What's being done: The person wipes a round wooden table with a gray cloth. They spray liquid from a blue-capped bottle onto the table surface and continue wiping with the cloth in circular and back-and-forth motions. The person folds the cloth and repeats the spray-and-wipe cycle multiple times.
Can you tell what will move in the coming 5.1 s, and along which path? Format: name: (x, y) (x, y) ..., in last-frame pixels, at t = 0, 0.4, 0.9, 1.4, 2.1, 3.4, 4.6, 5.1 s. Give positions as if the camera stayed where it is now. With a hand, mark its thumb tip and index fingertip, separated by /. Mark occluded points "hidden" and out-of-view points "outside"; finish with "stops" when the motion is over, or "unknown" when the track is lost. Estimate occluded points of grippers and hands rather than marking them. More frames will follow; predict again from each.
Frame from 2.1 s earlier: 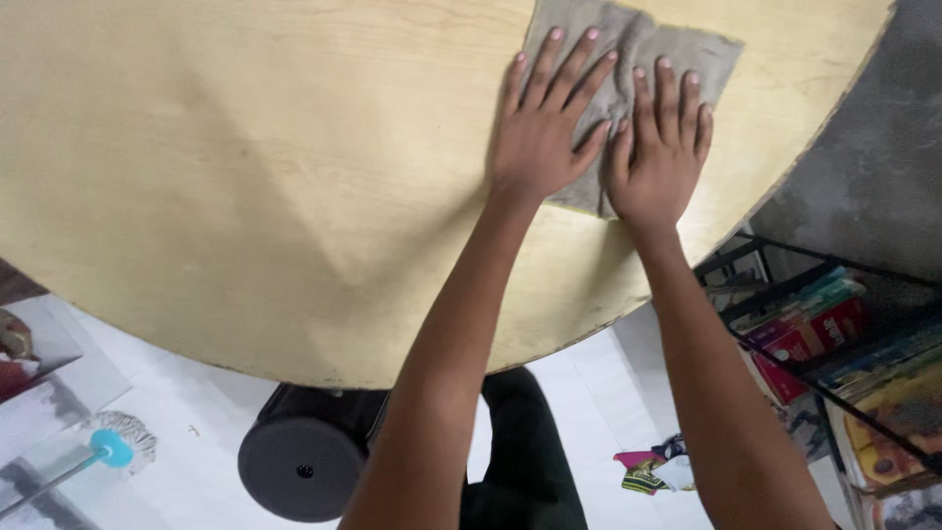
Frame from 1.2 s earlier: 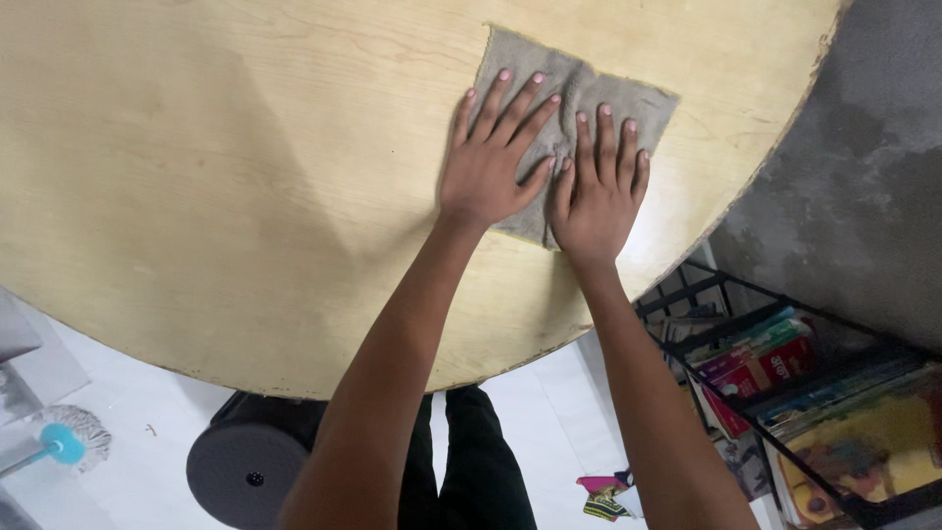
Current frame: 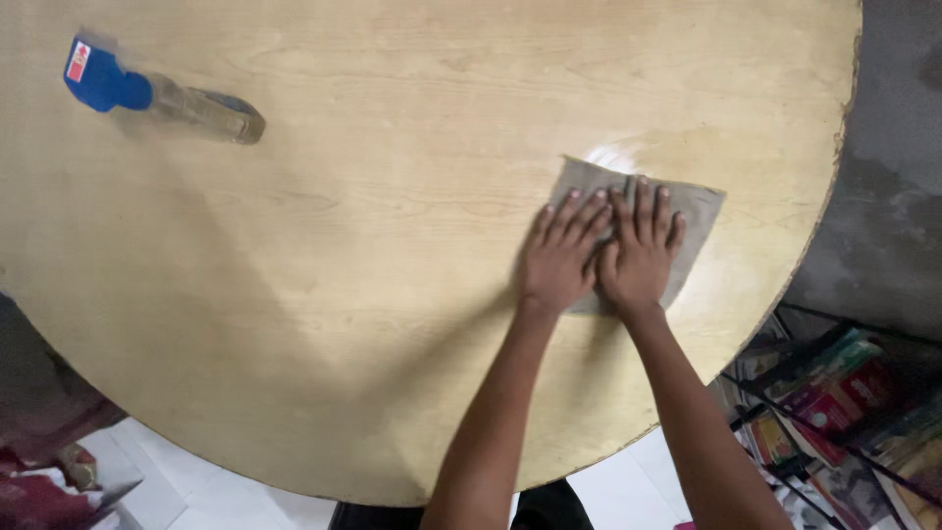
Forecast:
gray cloth: (626, 240) (512, 229) (500, 198) (500, 248) (467, 180) (463, 177) (429, 244) (322, 252)
left hand: (599, 254)/(606, 203) (495, 235)/(483, 183) (495, 196)/(493, 153) (514, 252)/(514, 208) (461, 183)/(461, 135) (456, 182)/(455, 131) (432, 250)/(437, 205) (322, 262)/(308, 219)
right hand: (611, 240)/(617, 190) (516, 226)/(518, 184) (503, 197)/(507, 154) (518, 250)/(528, 210) (466, 180)/(474, 137) (462, 178)/(471, 133) (439, 244)/(454, 206) (329, 258)/(328, 219)

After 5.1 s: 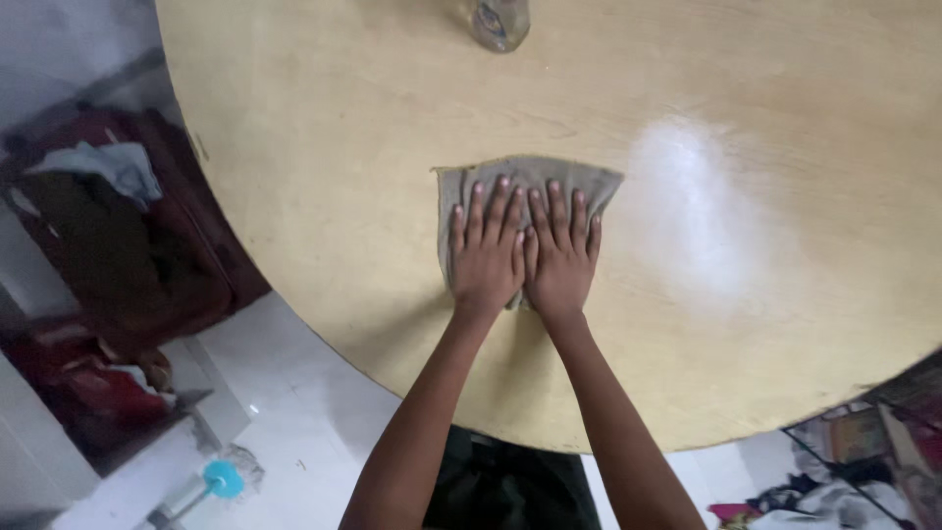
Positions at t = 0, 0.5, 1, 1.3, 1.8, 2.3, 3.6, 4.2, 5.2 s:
gray cloth: (524, 225) (539, 193) (430, 249) (472, 234) (366, 211) (439, 259) (450, 165) (445, 230) (596, 224)
left hand: (523, 235)/(518, 189) (535, 199)/(539, 153) (430, 252)/(412, 212) (477, 239)/(468, 195) (363, 220)/(347, 180) (446, 264)/(431, 224) (456, 171)/(453, 122) (461, 234)/(442, 195) (613, 232)/(607, 187)
right hand: (531, 233)/(537, 192) (539, 192)/(552, 151) (435, 250)/(429, 211) (477, 232)/(480, 192) (368, 214)/(364, 174) (451, 257)/(447, 220) (462, 165)/(468, 123) (464, 228)/(457, 191) (622, 225)/(625, 187)

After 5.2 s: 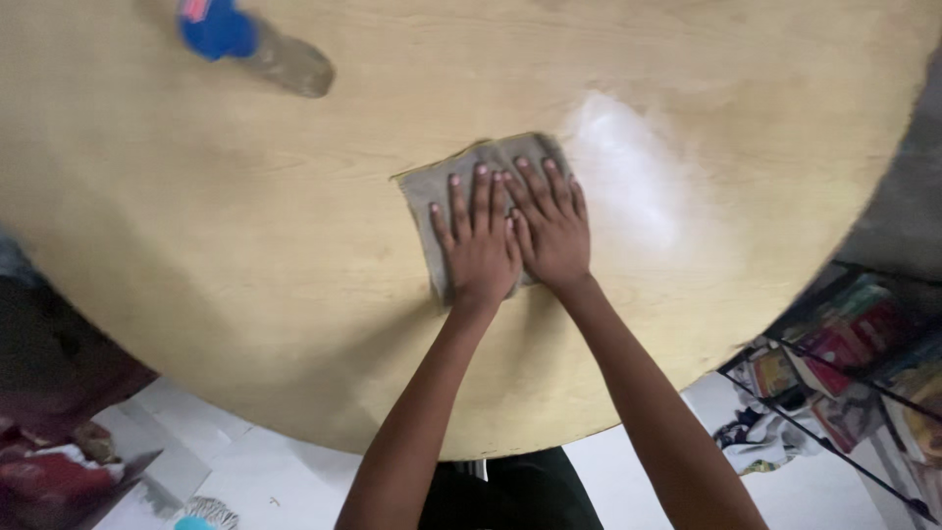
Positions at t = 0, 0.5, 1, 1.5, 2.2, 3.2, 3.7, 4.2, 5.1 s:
gray cloth: (490, 216) (555, 140) (563, 138) (568, 132) (796, 161) (882, 180) (783, 232) (701, 299) (562, 405)
left hand: (510, 221)/(493, 175) (562, 144)/(559, 89) (572, 143)/(568, 87) (572, 138)/(567, 85) (808, 166)/(810, 111) (882, 186)/(890, 138) (748, 313)/(709, 282) (617, 346)/(609, 333) (464, 435)/(453, 407)
right hand: (516, 213)/(509, 172) (573, 135)/(577, 84) (583, 134)/(588, 81) (587, 129)/(591, 79) (819, 154)/(828, 101) (882, 168)/(894, 118) (822, 292)/(841, 248) (745, 355)/(740, 338) (602, 498)/(595, 478)

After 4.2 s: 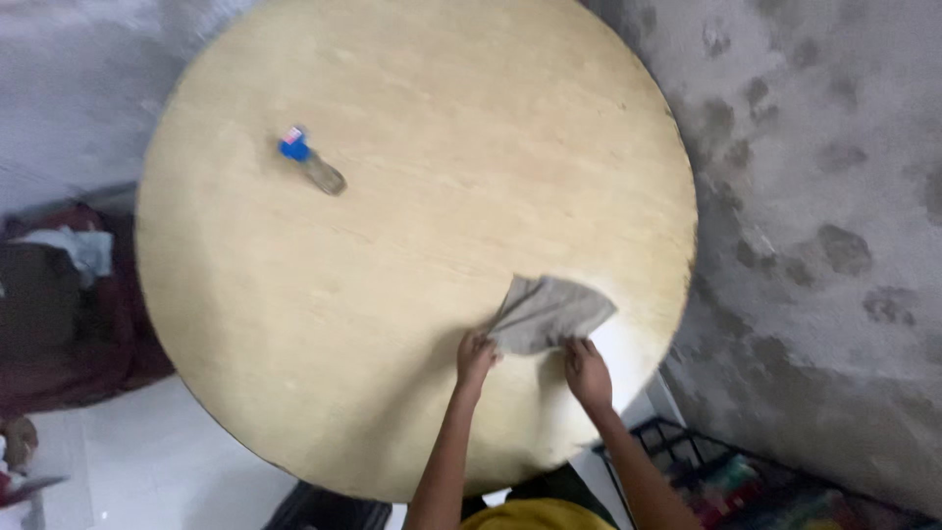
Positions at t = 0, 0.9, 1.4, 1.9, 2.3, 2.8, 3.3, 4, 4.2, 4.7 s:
gray cloth: (548, 314) (438, 345) (399, 338) (294, 299) (254, 273) (251, 188) (255, 180) (288, 172) (294, 169) (288, 174)
left hand: (493, 340)/(491, 332) (369, 359)/(369, 342) (327, 328)/(329, 316) (249, 262)/(258, 251) (206, 230)/(215, 220) (216, 134)/(226, 133) (165, 153)/(174, 154) (256, 159)/(276, 135) (256, 155)/(274, 129) (277, 171)/(295, 149)
right hand: (567, 353)/(567, 343) (444, 411)/(446, 401) (423, 400)/(426, 393) (315, 356)/(325, 350) (294, 314)/(305, 309) (294, 215)/(302, 208) (188, 256)/(198, 256) (281, 190)/(313, 178) (289, 189)/(317, 180) (287, 175)/(315, 168)

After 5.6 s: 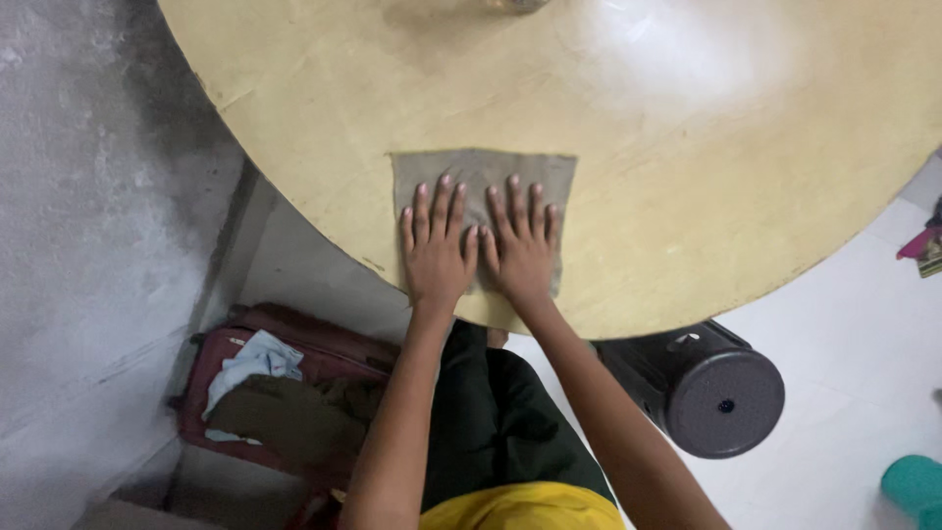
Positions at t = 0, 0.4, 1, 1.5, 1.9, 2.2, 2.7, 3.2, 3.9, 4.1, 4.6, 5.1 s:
gray cloth: (481, 221) (484, 296) (490, 316) (478, 308) (514, 290) (538, 261) (593, 191) (621, 114) (563, 160) (564, 158) (580, 124) (638, 45)
left hand: (475, 227)/(460, 184) (478, 311)/(462, 273) (435, 359)/(437, 327) (420, 322)/(419, 313) (459, 245)/(460, 239) (505, 227)/(506, 221) (573, 93)/(581, 85) (486, 145)/(499, 111) (486, 181)/(469, 167) (490, 172)/(477, 171) (475, 121)/(467, 121) (503, 5)/(492, 14)
right hand: (486, 229)/(496, 188) (521, 321)/(529, 283) (562, 382)/(565, 349) (551, 346)/(558, 325) (527, 314)/(562, 291) (528, 273)/(543, 273) (618, 210)/(602, 201) (667, 212)/(668, 196) (591, 252)/(609, 246) (594, 247)/(593, 251) (667, 222)/(656, 220) (809, 70)/(790, 78)

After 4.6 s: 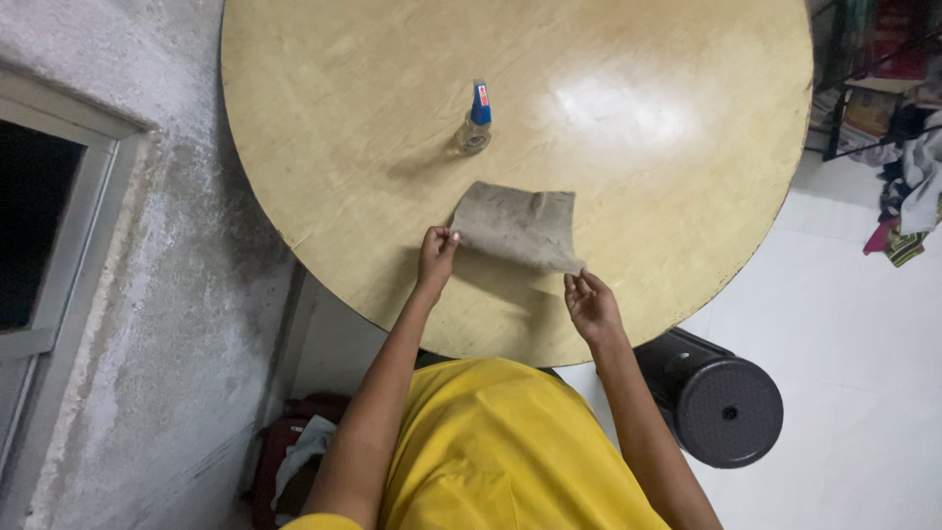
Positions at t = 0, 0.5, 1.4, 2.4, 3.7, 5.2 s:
gray cloth: (515, 227) (527, 190) (515, 231) (511, 237) (511, 226) (511, 226)
clear spray bottle with blue cap: (475, 124) (475, 124) (475, 124) (475, 124) (538, 235) (596, 51)
left hand: (457, 234)/(452, 234) (459, 175)/(454, 178) (487, 234)/(476, 202) (458, 201)/(450, 192) (547, 244)/(545, 225) (519, 51)/(511, 18)
right hand: (586, 271)/(579, 271) (611, 189)/(605, 193) (539, 270)/(549, 248) (530, 283)/(538, 250) (532, 224)/(529, 193) (561, 12)/(579, 28)

